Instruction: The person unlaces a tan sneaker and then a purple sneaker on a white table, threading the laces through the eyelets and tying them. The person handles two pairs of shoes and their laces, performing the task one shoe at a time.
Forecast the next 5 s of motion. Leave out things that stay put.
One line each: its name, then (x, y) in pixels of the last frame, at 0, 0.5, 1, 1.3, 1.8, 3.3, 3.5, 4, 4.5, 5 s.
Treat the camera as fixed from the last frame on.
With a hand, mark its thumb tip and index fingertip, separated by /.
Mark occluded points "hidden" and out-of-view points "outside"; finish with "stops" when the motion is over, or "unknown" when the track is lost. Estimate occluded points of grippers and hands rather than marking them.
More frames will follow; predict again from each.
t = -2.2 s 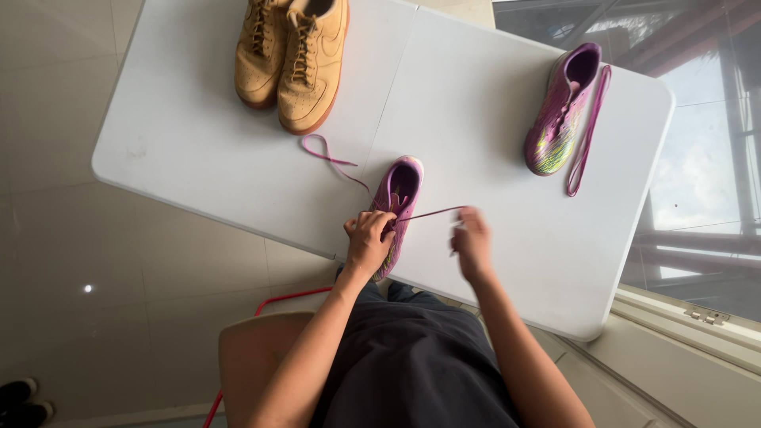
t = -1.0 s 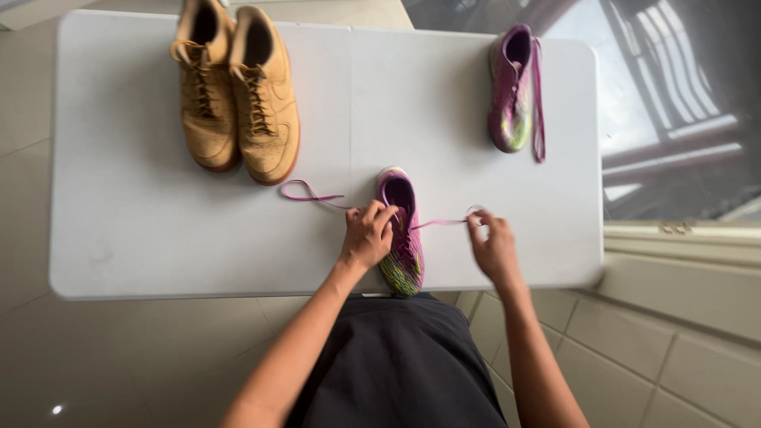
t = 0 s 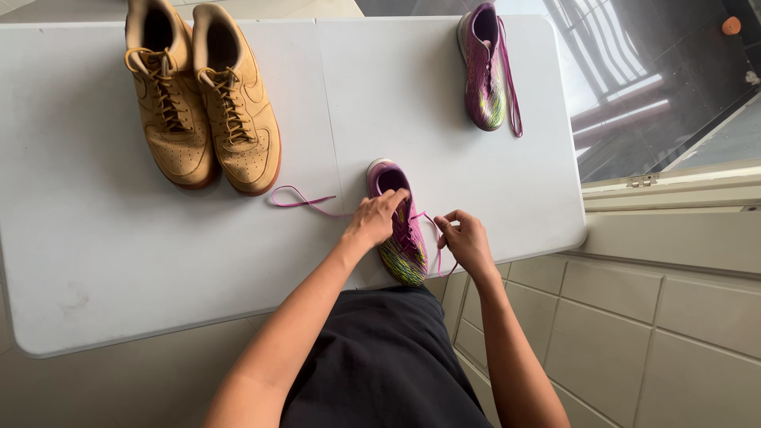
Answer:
purple and green sneaker: (398, 222) (399, 226) (399, 228) (396, 226) (404, 225) (408, 215) (410, 213) (411, 214) stops
purple shoelace: (419, 218) (415, 221) (403, 217) (400, 216) (402, 218) (396, 213) (360, 196) (343, 192) (340, 195) (333, 198)
left hand: (387, 214)/(403, 195) (383, 207)/(401, 198) (383, 211)/(399, 208) (388, 212)/(397, 206) (392, 218)/(388, 203) (361, 195)/(358, 198) (300, 174)/(296, 174) (388, 207)/(386, 205) (379, 205)/(385, 202) (325, 198)/(313, 207)
right hand: (438, 218)/(440, 226) (433, 230)/(428, 223) (406, 213)/(401, 206) (404, 211)/(401, 202) (405, 212)/(401, 207) (414, 228)/(438, 197) (415, 226)/(438, 199) (418, 226)/(430, 201) (418, 226)/(429, 200) (357, 246)/(362, 216)

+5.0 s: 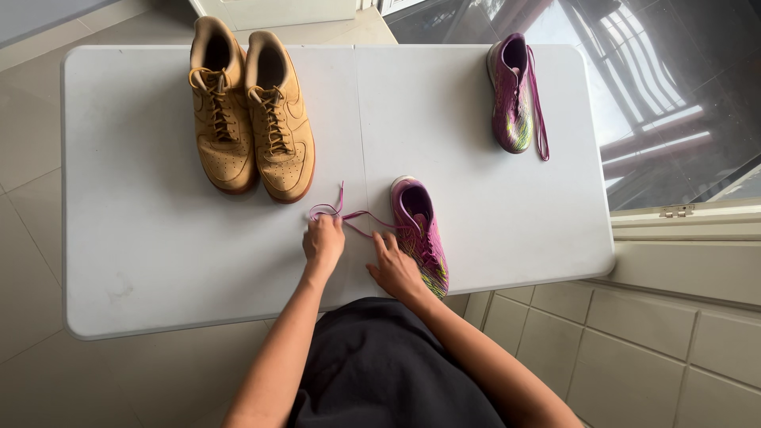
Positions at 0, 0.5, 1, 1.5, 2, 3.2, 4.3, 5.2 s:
purple shoelace: (352, 221) (368, 258) (397, 229) (411, 235) (413, 234) (410, 234) (423, 235) (436, 235)
left hand: (344, 220)/(333, 228) (321, 211)/(334, 221) (400, 226)/(402, 219) (408, 227)/(415, 214) (409, 230)/(405, 226) (399, 234)/(395, 235) (421, 225)/(418, 214) (431, 239)/(429, 223)
right hand: (371, 267)/(377, 239) (369, 319)/(373, 321) (429, 231)/(440, 225) (429, 224)/(430, 227) (432, 225)/(433, 227) (431, 227)/(433, 230) (434, 225)/(430, 227) (451, 240)/(453, 236)

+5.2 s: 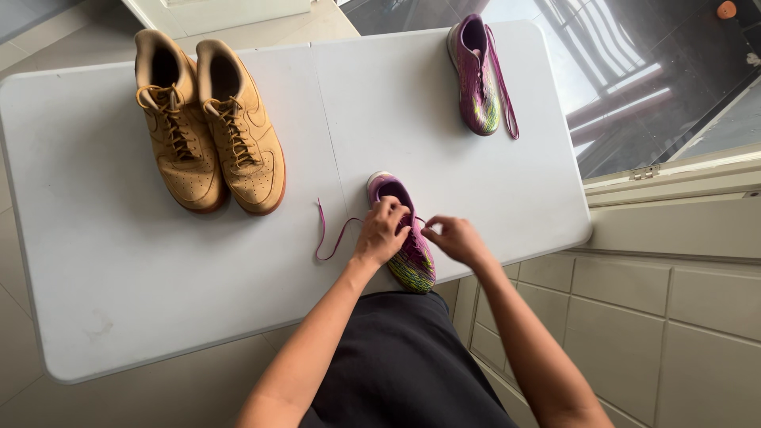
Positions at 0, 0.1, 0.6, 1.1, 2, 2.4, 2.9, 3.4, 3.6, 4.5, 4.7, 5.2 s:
purple and green sneaker: (404, 234) (406, 233) (407, 229) (405, 232) (389, 223) (391, 218) (384, 224) (388, 228) stops
purple shoelace: (415, 222) (418, 218) (418, 213) (401, 222) (407, 205) (408, 208) (401, 213) (401, 214) (401, 215) (400, 203) stops
left hand: (409, 229)/(405, 212) (407, 229)/(397, 210) (394, 224)/(390, 220) (390, 214)/(387, 218) (386, 197)/(381, 185) (393, 193)/(394, 190) (393, 201)/(393, 198) (390, 216)/(395, 200) (382, 219)/(398, 191) (353, 197)/(343, 201) (361, 197)/(365, 210) (380, 158)/(380, 166)
right hand: (430, 226)/(432, 221) (433, 220)/(432, 220) (455, 200)/(468, 194) (414, 221)/(428, 207) (427, 201)/(438, 184) (406, 215)/(406, 188) (399, 228)/(403, 199) (405, 219)/(405, 195) (404, 217)/(400, 203) (480, 186)/(493, 176) (430, 189)/(427, 201) (436, 155)/(431, 144)

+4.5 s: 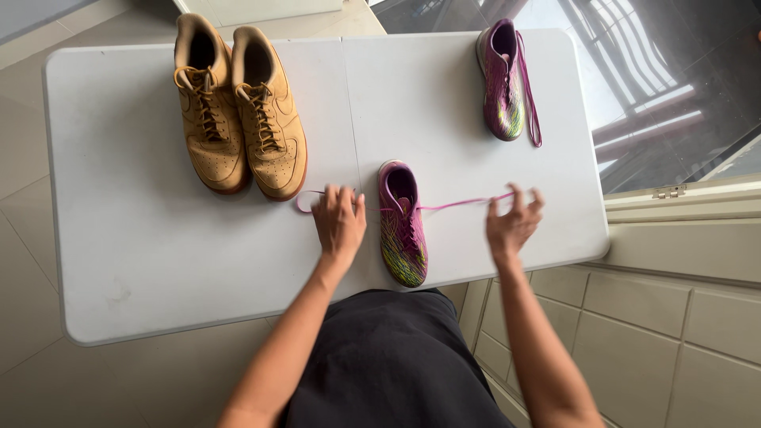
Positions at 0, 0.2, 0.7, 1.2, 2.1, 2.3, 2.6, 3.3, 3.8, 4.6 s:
purple shoelace: (411, 212) (411, 209) (415, 210) (418, 167) (446, 125) (424, 169) (415, 185) (427, 202) (439, 182) (403, 198)
left hand: (367, 202)/(357, 205) (374, 203)/(376, 216) (399, 164)/(398, 172) (425, 131)/(423, 121) (452, 135)/(447, 113) (449, 138)/(452, 129) (445, 136)/(453, 129) (431, 184)/(445, 182) (428, 191)/(427, 190) (394, 179)/(395, 183)
right hand: (491, 201)/(504, 192) (441, 201)/(437, 212) (451, 167)/(447, 157) (436, 154)/(434, 118) (474, 109)/(475, 98) (459, 151)/(471, 118) (425, 165)/(409, 170) (447, 167)/(444, 171) (457, 170)/(455, 175) (411, 189)/(406, 199)

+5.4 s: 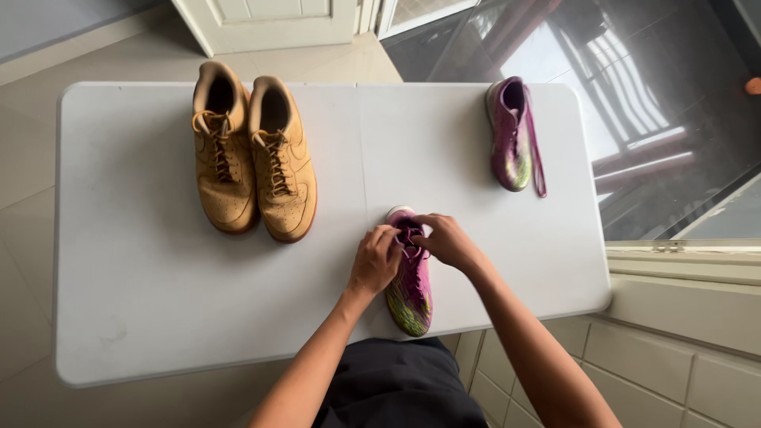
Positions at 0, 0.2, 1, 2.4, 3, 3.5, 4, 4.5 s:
purple and green sneaker: (408, 272) (408, 265) (405, 257) (409, 255) (430, 208) (439, 164) (456, 143) (456, 143)
purple shoelace: (410, 245) (414, 240) (403, 241) (473, 141) stops
purple and green sneaker: (509, 134) (509, 134) (509, 134) (509, 134) (509, 134) (509, 134) (529, 135) (517, 168)
purple shoelace: (536, 143) (536, 143) (536, 143) (536, 143) (536, 143) (536, 143) (530, 189) (530, 218)
left hand: (401, 242)/(398, 229) (412, 251)/(410, 237) (399, 233)/(394, 225) (412, 300)/(384, 257) (439, 277)/(429, 230) (447, 235)/(441, 186) (519, 195)/(511, 162) (510, 228)/(502, 195)
right hand: (416, 237)/(414, 223) (422, 248)/(419, 233) (403, 230)/(407, 239) (416, 314)/(436, 278) (443, 264)/(450, 239) (531, 214)/(544, 196) (518, 243)/(518, 242) (546, 219)/(546, 215)

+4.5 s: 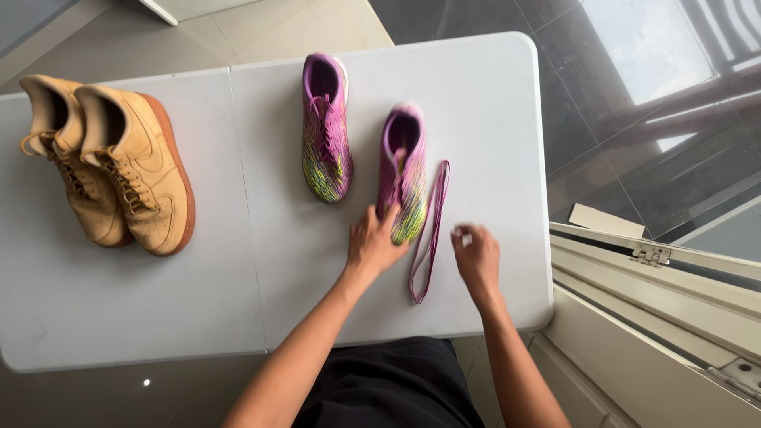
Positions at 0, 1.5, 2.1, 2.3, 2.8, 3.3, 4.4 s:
purple and green sneaker: (402, 174) (368, 270) (328, 297) (320, 303) (322, 306) (314, 318) (318, 314)
purple shoelace: (430, 232) (417, 289) (434, 289) (434, 289) (444, 279) (417, 337) (411, 330)
left hand: (405, 244)/(394, 204) (378, 309)/(363, 297) (318, 324)/(315, 316) (316, 331)/(311, 324) (328, 349)/(325, 338) (365, 326)/(370, 322) (330, 371)/(319, 352)
right hand: (451, 233)/(454, 228) (420, 316)/(416, 309) (445, 306)/(450, 298) (464, 257)/(465, 251) (464, 205)/(467, 207) (366, 352)/(366, 345) (342, 355)/(346, 344)

